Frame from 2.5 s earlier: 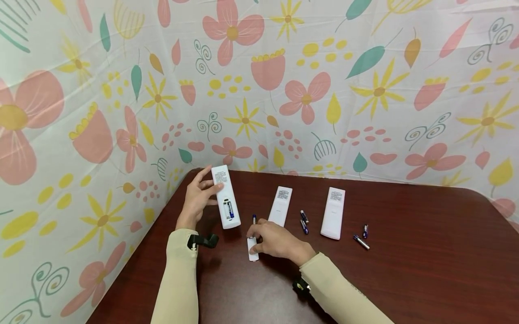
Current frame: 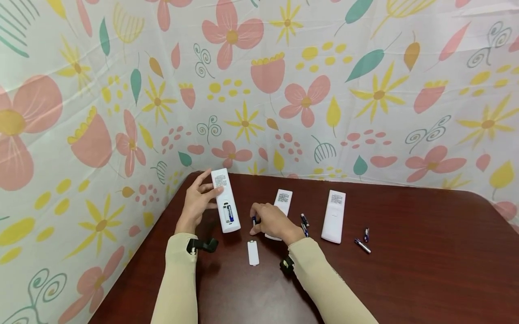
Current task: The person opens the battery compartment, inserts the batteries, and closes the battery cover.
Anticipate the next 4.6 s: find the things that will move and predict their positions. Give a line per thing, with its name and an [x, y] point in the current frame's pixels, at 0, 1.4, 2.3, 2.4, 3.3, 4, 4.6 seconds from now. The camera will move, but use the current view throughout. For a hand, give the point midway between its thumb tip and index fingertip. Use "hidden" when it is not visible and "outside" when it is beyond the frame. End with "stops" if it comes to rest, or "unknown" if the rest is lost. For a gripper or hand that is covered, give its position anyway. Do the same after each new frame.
blue and silver battery: [254, 221] [246, 204] [236, 208] [235, 208] [231, 212] stops
right hand: [259, 226] [252, 201] [241, 206] stops

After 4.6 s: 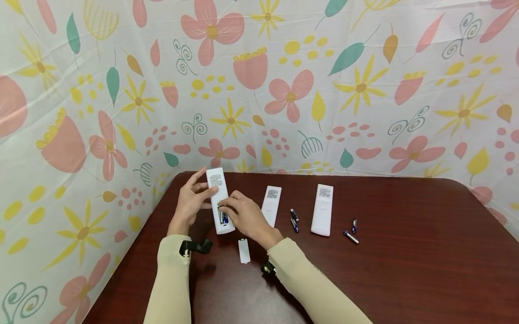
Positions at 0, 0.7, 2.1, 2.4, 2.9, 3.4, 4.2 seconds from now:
right hand: [227, 208] [233, 194] [234, 190] [234, 189] [234, 190] [235, 191] [240, 193]

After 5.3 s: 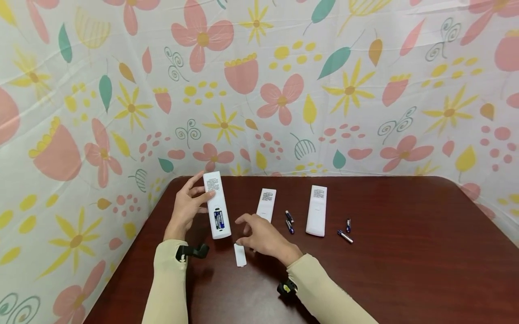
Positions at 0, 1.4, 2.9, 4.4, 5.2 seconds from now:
white battery cover: [240, 255] [239, 254] [229, 223] [219, 220] [219, 220]
right hand: [245, 232] [246, 254] [237, 217] [225, 206] [224, 193]

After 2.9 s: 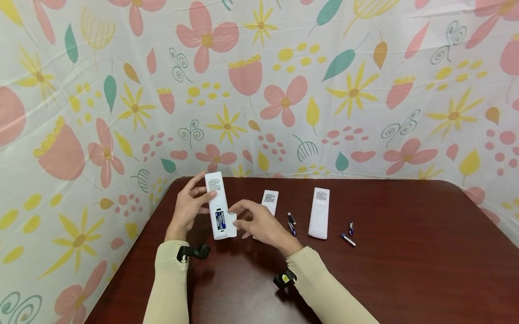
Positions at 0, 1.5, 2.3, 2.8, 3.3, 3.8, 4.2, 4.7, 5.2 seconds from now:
white remote control: [217, 205] [219, 205] [218, 205] [219, 205] [219, 205] [219, 208] [220, 213] [221, 217] [220, 217]
white battery cover: [231, 224] [221, 221] [221, 221] [222, 221] [221, 221] [220, 225] [220, 229] stops
left hand: [219, 181] [219, 182] [218, 181] [219, 182] [219, 181] [220, 185] [222, 191] [223, 196] [221, 197]
right hand: [239, 218] [228, 207] [227, 194] [228, 194] [228, 194] [229, 202] [230, 210] [231, 215] [231, 218]

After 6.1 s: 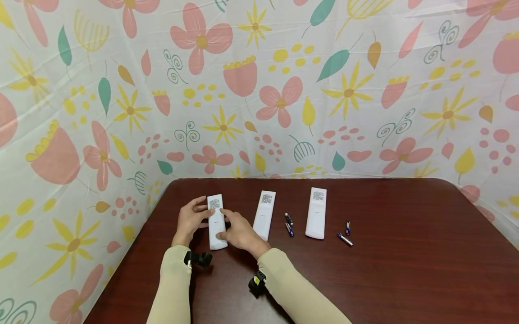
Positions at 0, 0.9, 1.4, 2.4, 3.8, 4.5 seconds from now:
left hand: [217, 203] [218, 204] [218, 205] [229, 191] [267, 192] [267, 196]
right hand: [226, 222] [227, 223] [226, 224] [246, 206] [280, 206] [276, 211]

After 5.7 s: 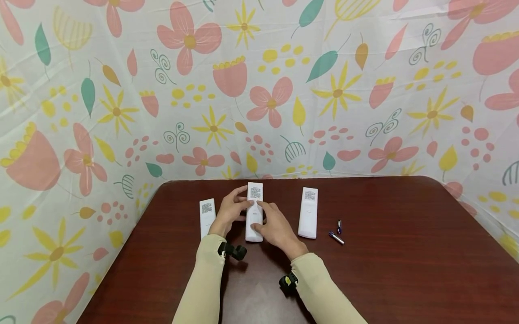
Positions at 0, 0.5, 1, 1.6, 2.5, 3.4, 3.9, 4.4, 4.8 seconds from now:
white battery cover: [254, 226] [255, 222] [256, 222] [257, 222] [257, 220] [260, 217] [265, 221] [269, 230] [271, 241]
right hand: [263, 213] [263, 212] [263, 215] [265, 217] [265, 213] [267, 207] [271, 214] [275, 223] [277, 234]

